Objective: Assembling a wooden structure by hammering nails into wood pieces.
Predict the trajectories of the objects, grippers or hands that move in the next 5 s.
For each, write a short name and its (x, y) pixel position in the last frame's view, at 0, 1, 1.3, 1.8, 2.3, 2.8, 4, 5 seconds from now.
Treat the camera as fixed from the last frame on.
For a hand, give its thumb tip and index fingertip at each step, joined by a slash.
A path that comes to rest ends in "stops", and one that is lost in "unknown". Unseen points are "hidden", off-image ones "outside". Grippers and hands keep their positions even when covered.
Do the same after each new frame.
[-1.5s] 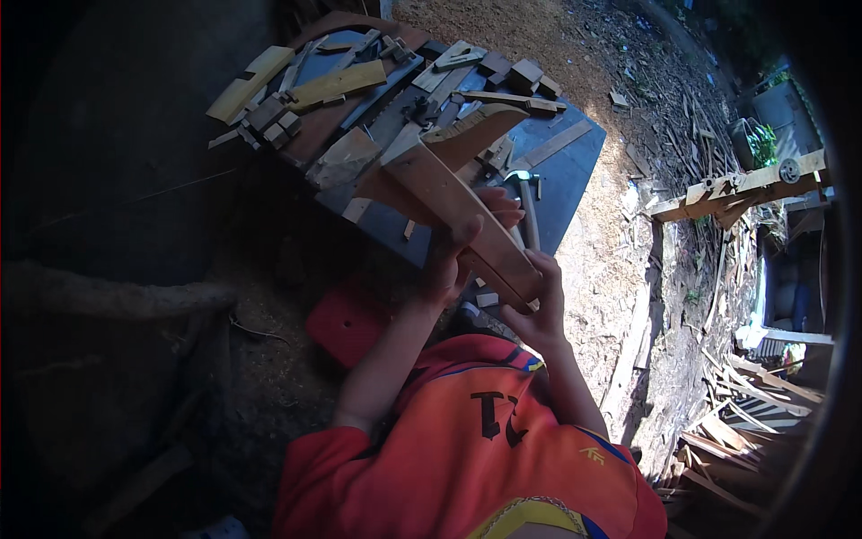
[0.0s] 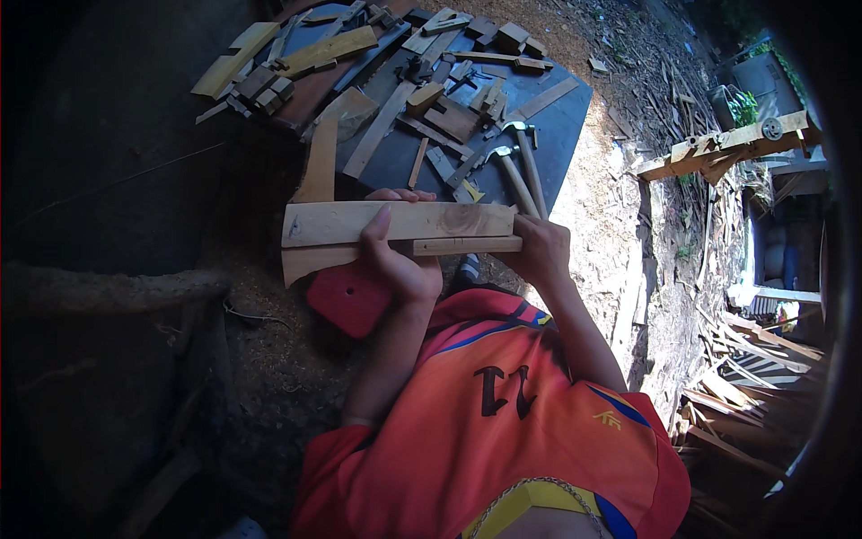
wooden plank assembly: (397, 229) (413, 205) (414, 218) (436, 224) (458, 162) (419, 152) (403, 142) (396, 151)
left hand: (385, 209)/(399, 196) (484, 238)/(472, 177) (470, 242)/(466, 202) (477, 248)/(483, 211) (449, 194)/(424, 167) (385, 146)/(411, 127) (401, 124)/(394, 124) (395, 151)/(389, 140)
right hand: (497, 245)/(512, 231) (516, 232)/(531, 219) (508, 247)/(526, 234) (497, 253)/(505, 208) (482, 245)/(484, 221) (460, 263)/(465, 245) (508, 209)/(499, 190) (474, 232)/(503, 193)

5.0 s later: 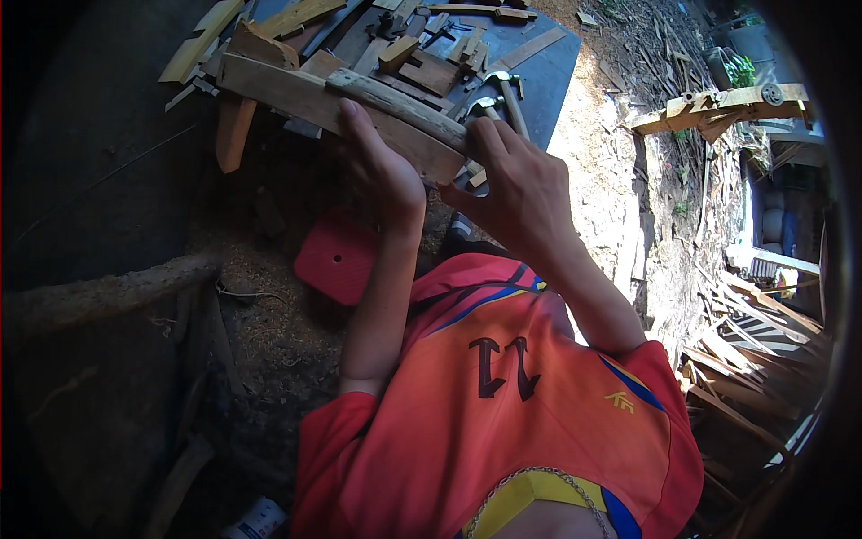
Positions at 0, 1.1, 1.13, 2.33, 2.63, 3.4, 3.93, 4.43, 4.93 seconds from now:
wooden plank assembly: (353, 108) (358, 163) (354, 165) (398, 206) (395, 207) (409, 231) (407, 223) (401, 231) (389, 231)
left hand: (350, 108)/(349, 98) (343, 178)/(367, 123) (333, 182)/(365, 122) (405, 205)/(424, 199) (411, 203)/(417, 201) (413, 214)/(412, 215) (413, 205)/(413, 208) (402, 210)/(406, 213) (370, 220)/(393, 212)
right hand: (448, 188)/(477, 142) (444, 263)/(445, 201) (444, 263)/(445, 202) (472, 259)/(474, 220) (476, 225)/(478, 200) (449, 145)/(460, 141) (449, 142)/(458, 140) (447, 140)/(453, 138) (463, 134)/(469, 131)

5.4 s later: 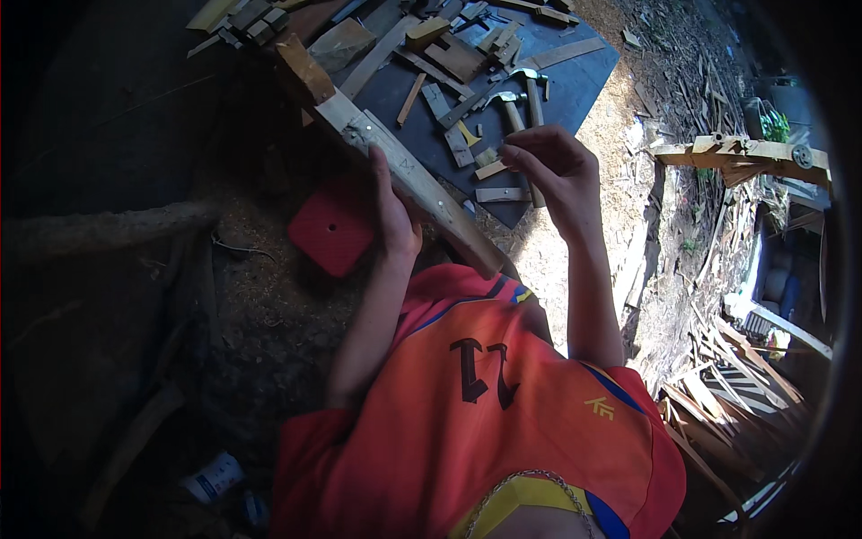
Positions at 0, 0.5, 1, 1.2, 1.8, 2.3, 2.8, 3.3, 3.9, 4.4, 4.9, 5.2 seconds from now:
wooden plank assembly: (388, 156) (408, 144) (415, 135) (425, 136) (431, 154) (427, 151) (425, 157) (421, 153) (426, 140) (401, 160) (394, 211) (425, 214)
small metal nail: (498, 151) (449, 203) (448, 205) (456, 211) (457, 221) (461, 224) (456, 218) (457, 215) (457, 213) hidden hidden hidden
left hand: (371, 150)/(388, 141) (397, 134)/(391, 102) (397, 129)/(392, 98) (406, 128)/(402, 98) (417, 136)/(418, 106) (414, 133)/(412, 100) (414, 138)/(408, 109) (415, 142)/(431, 131) (430, 143)/(440, 130) (408, 160)/(399, 145) (401, 208)/(400, 197) (433, 215)/(429, 201)
right hand: (512, 153)/(513, 142) (465, 219)/(470, 200) (465, 215)/(472, 206) (465, 224)/(476, 209) (460, 236)/(470, 227) (462, 239)/(472, 227) (459, 230)/(467, 220) (460, 230)/(467, 224) (471, 227)/(478, 208) (503, 208)/(500, 204) (517, 194)/(515, 203) (519, 186)/(515, 194)

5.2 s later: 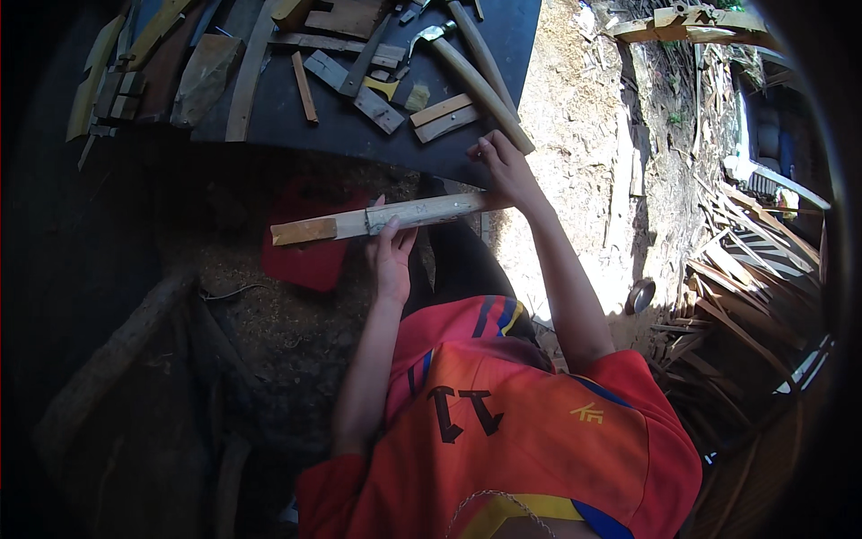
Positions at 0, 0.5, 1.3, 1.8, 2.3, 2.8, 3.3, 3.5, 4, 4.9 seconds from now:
wooden plank assembly: (388, 218) (449, 179) (469, 163) (471, 160) (465, 161) (441, 164) (490, 159) (486, 157) (490, 163) (489, 155)
claw hammer with wooden handle: (477, 85) (477, 85) (477, 85) (477, 85) (477, 85) (491, 61) (585, 215) (560, 238) (515, 248) (491, 229)
small metal nail: hidden hidden (526, 155) (503, 164) (504, 166) hidden hidden hidden (504, 158) (501, 149)
left hand: (395, 220)/(386, 197) (457, 179)/(460, 182) (488, 176)/(493, 159) (493, 173)/(502, 159) (496, 172)/(501, 165) (499, 171)/(503, 164) (493, 160)/(494, 151) (491, 161)/(494, 151) (497, 160)/(502, 152) (492, 154)/(499, 147)
right hand: (486, 139)/(484, 148) (515, 150)/(519, 151) (529, 166)/(533, 155) (509, 173)/(516, 165) (522, 152)/(533, 138) (472, 55)/(488, 52) (604, 218)/(579, 195) (571, 247)/(552, 233) (523, 261)/(511, 255) (498, 252)/(492, 245)

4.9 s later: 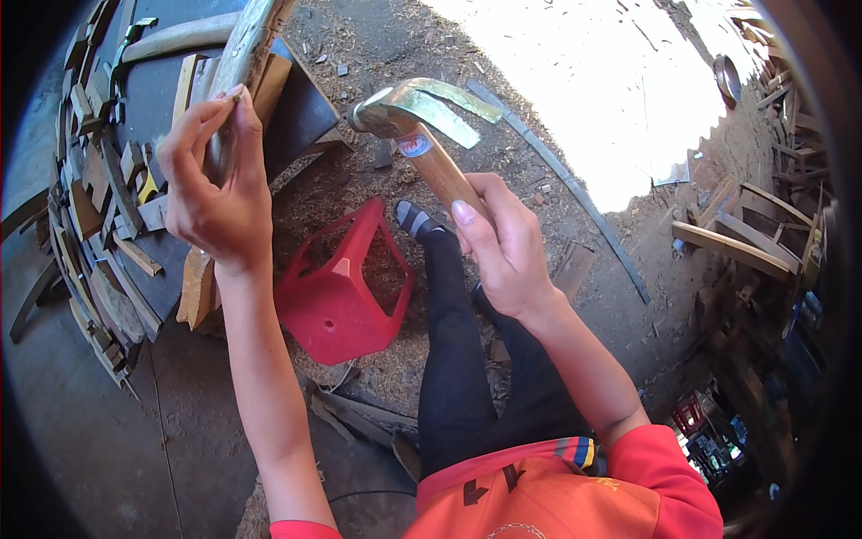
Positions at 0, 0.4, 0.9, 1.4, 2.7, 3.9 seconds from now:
wooden plank assembly: (234, 121) (232, 122) (223, 142) (224, 137) (222, 129) (216, 134)
claw hammer with wooden handle: (438, 168) (424, 168) (378, 137) (371, 136) (390, 130) (373, 127)
left hand: (250, 107)/(213, 104) (258, 98)/(226, 94) (255, 98)/(227, 87) (261, 100)/(226, 83) (254, 92)/(244, 78) (249, 94)/(238, 80)
right hand: (459, 207)/(457, 194) (441, 213)/(448, 190) (381, 203)/(395, 155) (373, 199)/(391, 150) (399, 189)/(414, 151) (380, 182)/(394, 148)

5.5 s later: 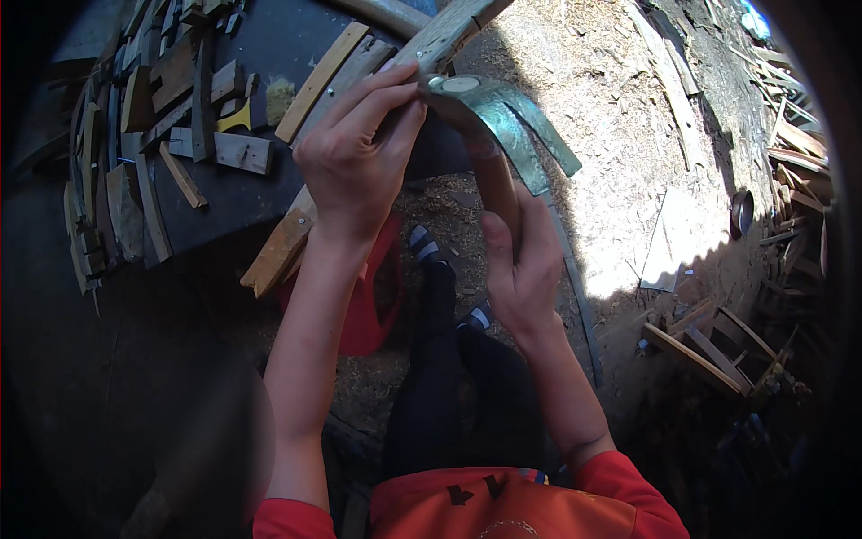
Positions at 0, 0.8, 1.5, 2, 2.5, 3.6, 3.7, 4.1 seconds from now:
claw hammer with wooden handle: (490, 162) (498, 161) (536, 164) (529, 170) (519, 172) (526, 194) (537, 187) (543, 174)
small metal nail: hidden hidden (434, 84) hidden hidden hidden (455, 132) (455, 132)
left hand: (423, 99)/(419, 85) (423, 99)/(420, 80) (428, 96)/(421, 72) (434, 101)/(395, 58) (432, 110)/(393, 58) (412, 120)/(371, 97) (412, 120)/(370, 97) (408, 134)/(394, 80)
right hand: (485, 216)/(506, 184) (501, 212)/(514, 189) (529, 218)/(534, 195) (523, 222)/(527, 206) (512, 227)/(516, 201) (505, 237)/(505, 210) (522, 234)/(517, 209) (504, 186)/(529, 182)

